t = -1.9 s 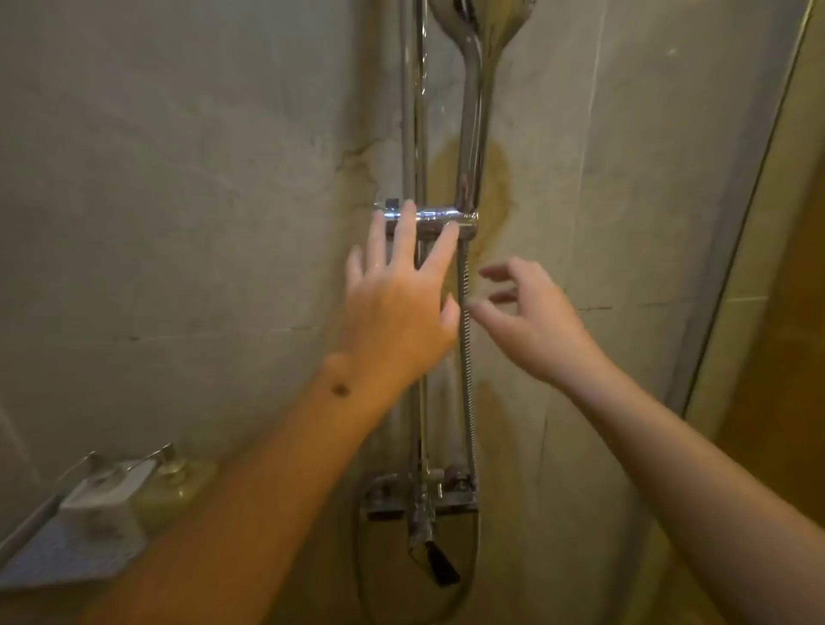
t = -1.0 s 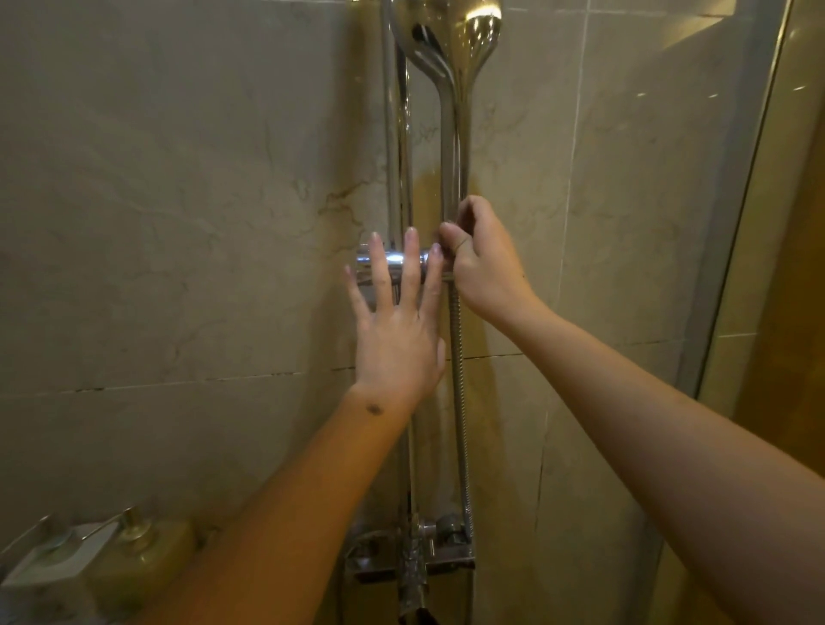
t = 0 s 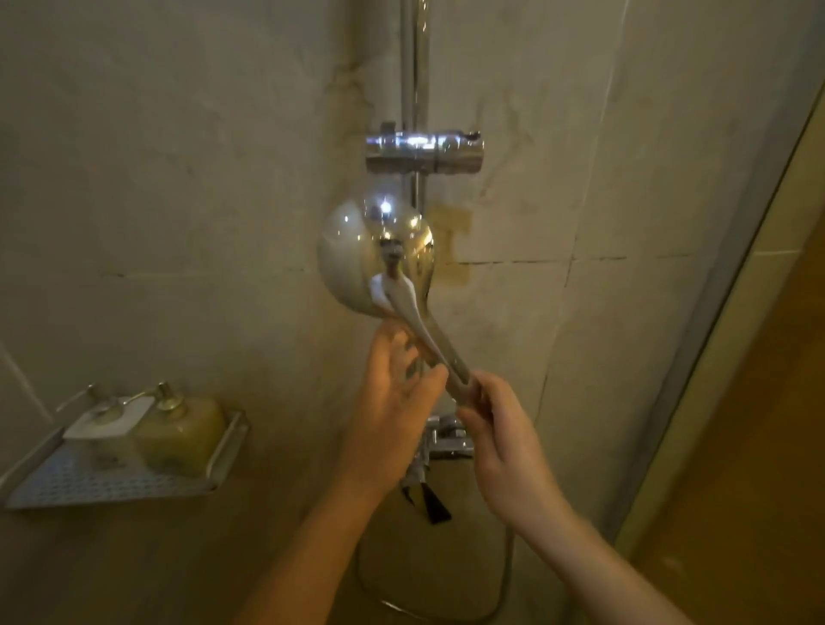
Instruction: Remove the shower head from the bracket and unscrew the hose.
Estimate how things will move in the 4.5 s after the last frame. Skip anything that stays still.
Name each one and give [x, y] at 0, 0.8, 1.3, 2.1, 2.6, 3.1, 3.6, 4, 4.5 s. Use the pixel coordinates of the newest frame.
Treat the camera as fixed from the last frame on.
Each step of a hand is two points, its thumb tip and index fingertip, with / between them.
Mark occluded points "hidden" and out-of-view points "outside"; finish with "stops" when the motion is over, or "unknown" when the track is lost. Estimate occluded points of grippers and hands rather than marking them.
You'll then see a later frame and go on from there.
chrome handheld shower head: [400, 294] [348, 505] [348, 532] [341, 568] outside hidden outside hidden hidden
flexible metal shower hose: [496, 608] outside outside outside outside outside outside outside outside
left hand: [447, 364]/[428, 315] [387, 529]/[375, 503] [396, 559]/[376, 554] [388, 543]/[409, 581] outside outside outside outside outside
right hand: [464, 411]/[453, 389] outside outside outside outside outside outside unknown

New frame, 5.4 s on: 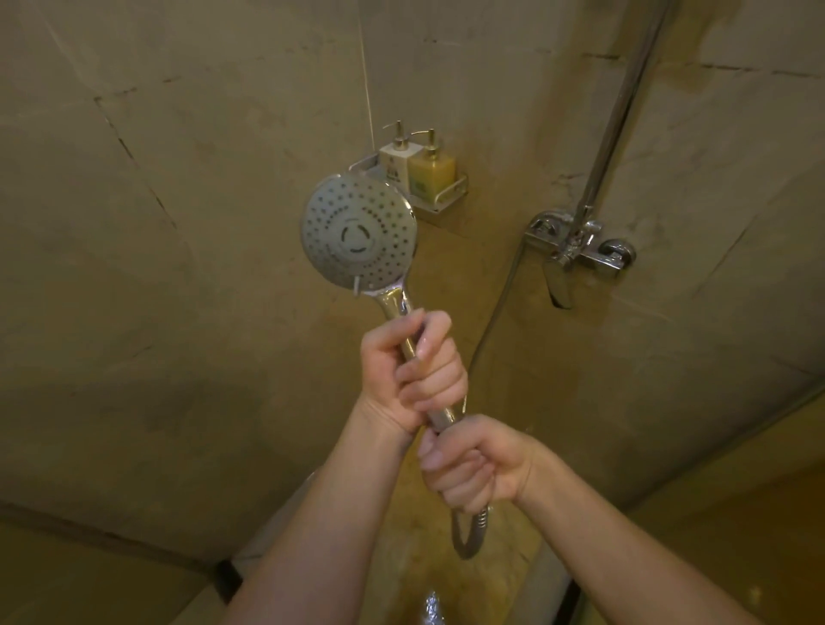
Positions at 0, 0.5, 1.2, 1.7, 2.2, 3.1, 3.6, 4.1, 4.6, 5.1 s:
chrome handheld shower head: [388, 291] [393, 337] [388, 306] [398, 316] [355, 322] [383, 326] [380, 327] [352, 361] [366, 316] [359, 358]
flexible metal shower hose: [467, 548] [495, 373] [463, 572] [501, 370] [495, 394] [528, 377] [449, 569] [496, 386] [470, 405] [455, 375]
left hand: [446, 315]/[450, 349] [445, 352]/[428, 361] [447, 312]/[435, 371] [420, 332]/[430, 347] [432, 349]/[459, 311] [435, 357]/[415, 353] [430, 323]/[421, 362] [397, 351]/[389, 379] [420, 327]/[424, 349] [399, 357]/[393, 376]
right hand: [415, 465]/[463, 448] [449, 432]/[455, 450] [412, 477]/[462, 468] [456, 423]/[460, 442] [415, 486]/[462, 471] [422, 450]/[452, 445] [402, 480]/[448, 467] [429, 455]/[441, 461] [394, 493]/[442, 483] [429, 457]/[433, 474]

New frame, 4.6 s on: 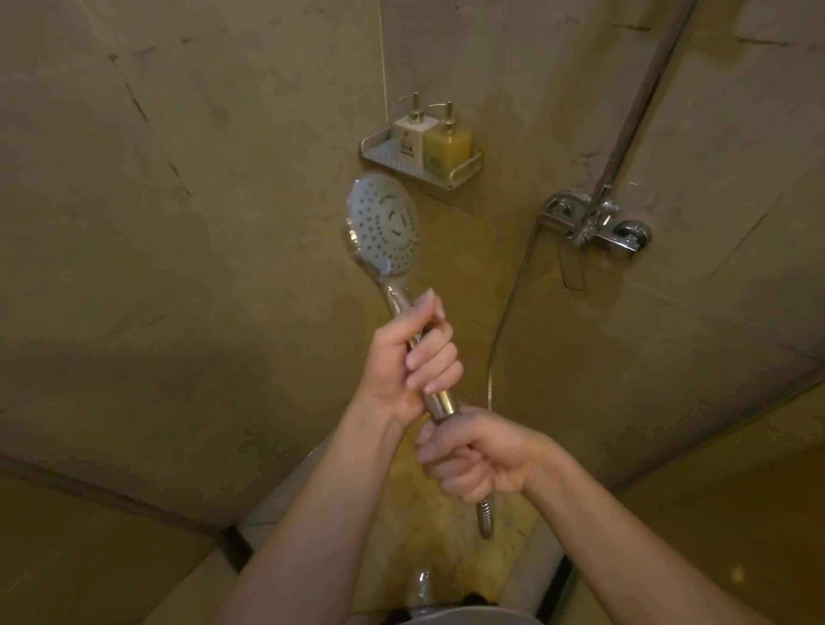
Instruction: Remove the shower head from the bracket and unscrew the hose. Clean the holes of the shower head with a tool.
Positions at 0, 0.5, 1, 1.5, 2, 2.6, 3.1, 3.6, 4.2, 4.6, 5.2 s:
chrome handheld shower head: [392, 283] [378, 329] [435, 269] [521, 148] outside outside outside outside outside outside [803, 65]
flexible metal shower hose: [491, 374] [470, 349] [564, 450] [555, 329] [721, 288] [733, 120] [730, 123] [681, 68] [672, 71] [681, 77] [705, 85]
left hand: [446, 295]/[449, 317] [417, 328]/[411, 347] [482, 294]/[456, 319] [567, 189]/[536, 210] outside/[685, 31] outside outside outside outside outside [799, 120]/[767, 128]
right hand: [415, 455]/[463, 446] [444, 426]/[447, 442] [532, 343]/[546, 356] [672, 117]/[716, 124] outside outside outside outside outside outside outside

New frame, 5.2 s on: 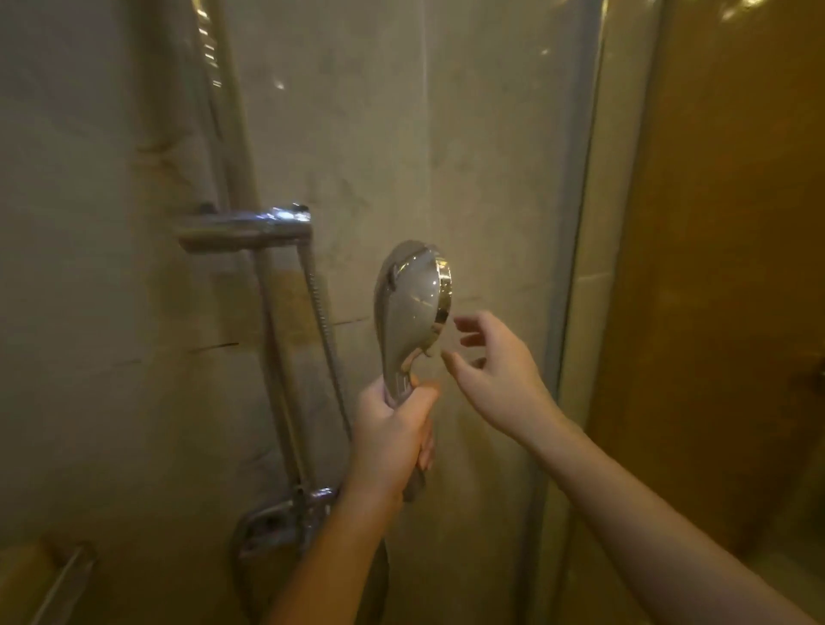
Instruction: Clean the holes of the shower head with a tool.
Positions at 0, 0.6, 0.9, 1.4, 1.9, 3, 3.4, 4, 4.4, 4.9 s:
chrome handheld shower head: [402, 350] outside outside hidden hidden outside outside outside outside outside
left hand: [435, 388]/[424, 410] outside outside unknown
right hand: [440, 349]/[453, 315] outside outside unknown

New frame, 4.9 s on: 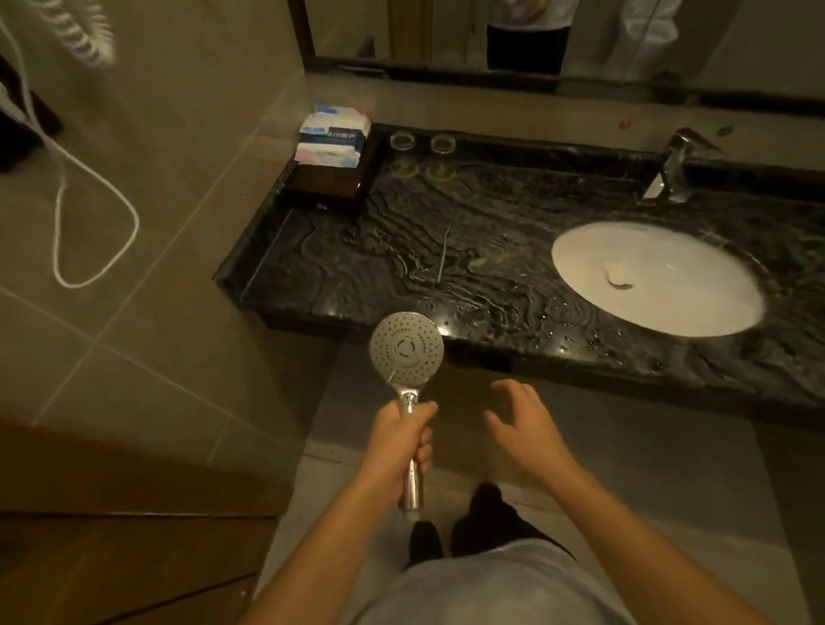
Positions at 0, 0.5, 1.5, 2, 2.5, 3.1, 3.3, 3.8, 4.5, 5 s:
chrome handheld shower head: [407, 390] [395, 272] [409, 239] [450, 244] [441, 248] [446, 232] [447, 224] [448, 229] [435, 253] [436, 252]
thin toothbrush: [443, 255] [443, 255] [453, 222] [474, 205] [468, 207] [441, 229] [453, 197] [453, 203] [452, 235] [469, 219]
left hand: [436, 409]/[425, 414] [416, 289]/[407, 290] [421, 255]/[416, 252] [459, 258]/[454, 258] [451, 260]/[445, 263] [455, 247]/[455, 256] [456, 239]/[455, 242] [441, 245]/[437, 246] [444, 269]/[439, 275] [445, 267]/[439, 271]
right hand: [484, 409]/[489, 381] [446, 272]/[455, 265] [458, 231]/[455, 235] [488, 231]/[476, 191] [483, 232]/[469, 193] [464, 250]/[440, 214] [469, 230]/[456, 184] [477, 231]/[453, 191] [471, 261]/[451, 223] [482, 239]/[470, 211]

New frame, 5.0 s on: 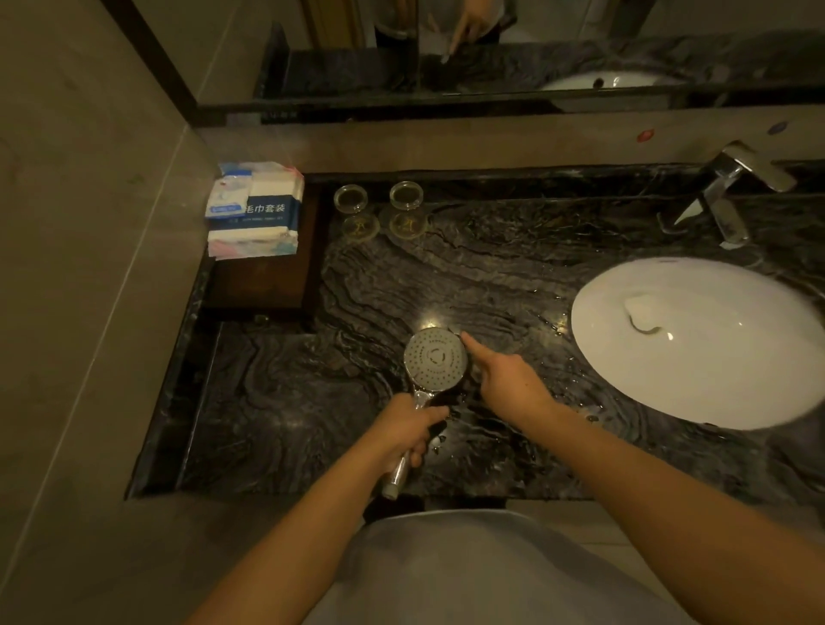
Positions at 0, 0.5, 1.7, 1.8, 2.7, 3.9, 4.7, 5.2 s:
chrome handheld shower head: [427, 389] [420, 388] [430, 376] [427, 372] [423, 370] [433, 367] [435, 360] [430, 368]
thin toothbrush: [464, 338] [444, 342] [453, 321] [434, 346] [437, 352] [452, 318] [447, 326] [446, 351]
left hand: [443, 412]/[437, 420] [438, 409]/[431, 417] [453, 400]/[446, 405] [449, 396]/[446, 402] [441, 398]/[442, 396] [442, 397]/[446, 395] [448, 393]/[453, 391] [439, 399]/[447, 398]
right hand: [487, 366]/[462, 323] [464, 369]/[446, 322] [468, 348]/[454, 304] [451, 377]/[431, 329] [458, 386]/[440, 336] [465, 349]/[454, 300] [460, 364]/[449, 311] [464, 389]/[451, 336]

